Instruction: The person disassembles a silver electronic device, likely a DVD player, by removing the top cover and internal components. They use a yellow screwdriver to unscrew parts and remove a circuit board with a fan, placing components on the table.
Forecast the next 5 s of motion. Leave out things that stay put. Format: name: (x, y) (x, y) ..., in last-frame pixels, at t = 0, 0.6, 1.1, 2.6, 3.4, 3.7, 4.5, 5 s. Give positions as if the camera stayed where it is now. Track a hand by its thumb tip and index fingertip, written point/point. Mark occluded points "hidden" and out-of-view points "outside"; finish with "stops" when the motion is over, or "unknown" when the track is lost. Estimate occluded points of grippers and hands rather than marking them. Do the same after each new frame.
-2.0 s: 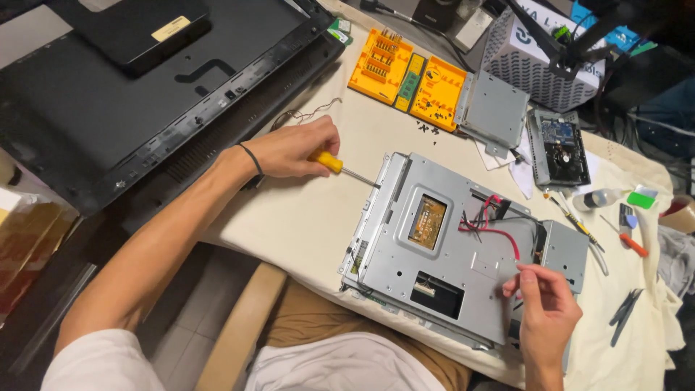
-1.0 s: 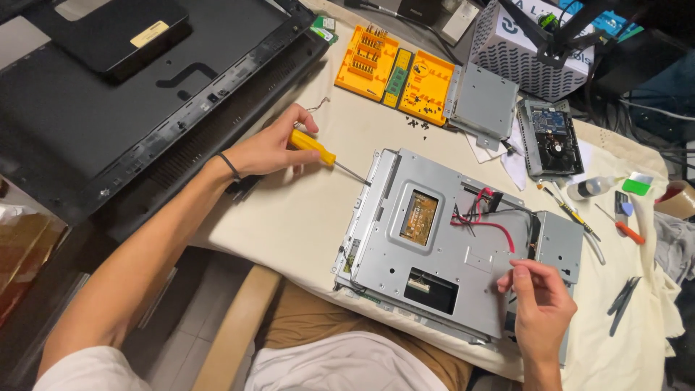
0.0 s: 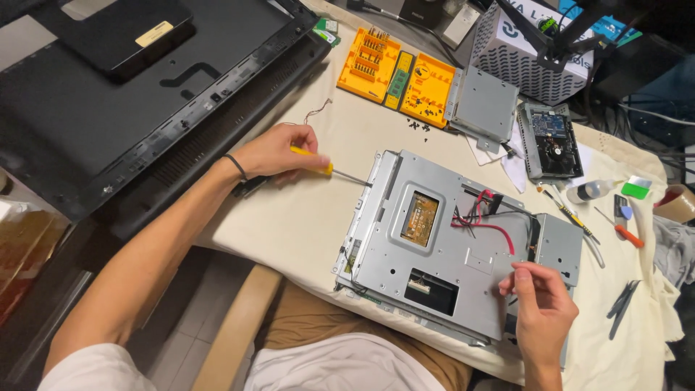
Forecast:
yellow screwdriver: (325, 168) (326, 157) (328, 153) (327, 155) (326, 157) (325, 157) (316, 145) (362, 118)
left hand: (330, 163)/(308, 160) (331, 155)/(320, 131) (330, 152)/(316, 140) (322, 145)/(317, 134) (313, 156)/(318, 135) (318, 158)/(316, 140) (309, 127)/(299, 132) (363, 114)/(350, 115)
right hand: (522, 271)/(516, 268) (521, 271)/(515, 268) (520, 270)/(514, 266) (516, 274)/(509, 271) (397, 268)/(425, 209) stops

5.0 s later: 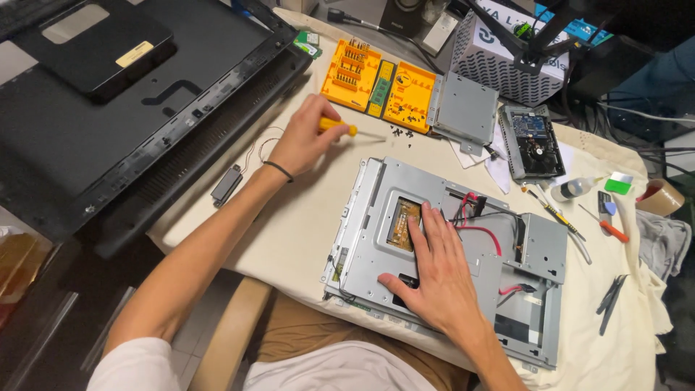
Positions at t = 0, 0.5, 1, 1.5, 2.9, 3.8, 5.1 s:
yellow screwdriver: (346, 129) (338, 120) (345, 131) (279, 245) (285, 229) stops
left hand: (348, 125)/(335, 127) (332, 126)/(318, 124) (338, 134)/(326, 133) (259, 252)/(275, 237) (277, 228)/(283, 221) (279, 230)/(285, 224) (280, 231)/(286, 226)

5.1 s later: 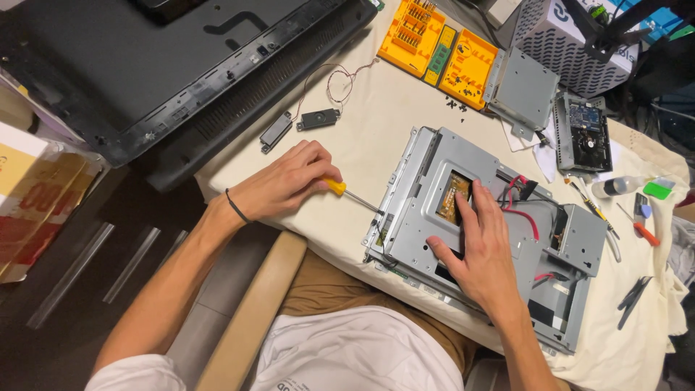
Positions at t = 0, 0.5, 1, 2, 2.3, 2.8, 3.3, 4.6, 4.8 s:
left hand: (332, 187)/(336, 183) (339, 182)/(334, 174) (322, 186)/(322, 165) (330, 183)/(349, 164) (335, 175)/(330, 155) (328, 168)/(321, 161) (323, 180)/(318, 168) (330, 185)/(333, 160) (333, 179)/(322, 164)

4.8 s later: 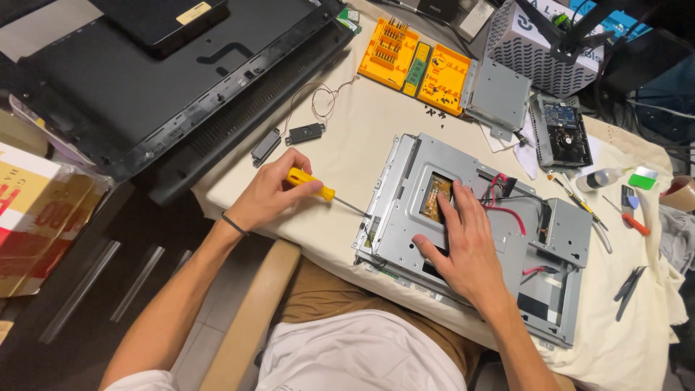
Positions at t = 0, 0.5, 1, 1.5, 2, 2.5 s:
yellow screwdriver: (324, 192) (323, 192) (323, 192) (324, 195) (313, 185) (377, 112)
left hand: (318, 187)/(308, 175) (315, 188)/(309, 174) (316, 186)/(307, 173) (315, 196)/(306, 171) (305, 166)/(290, 170) (370, 103)/(351, 113)

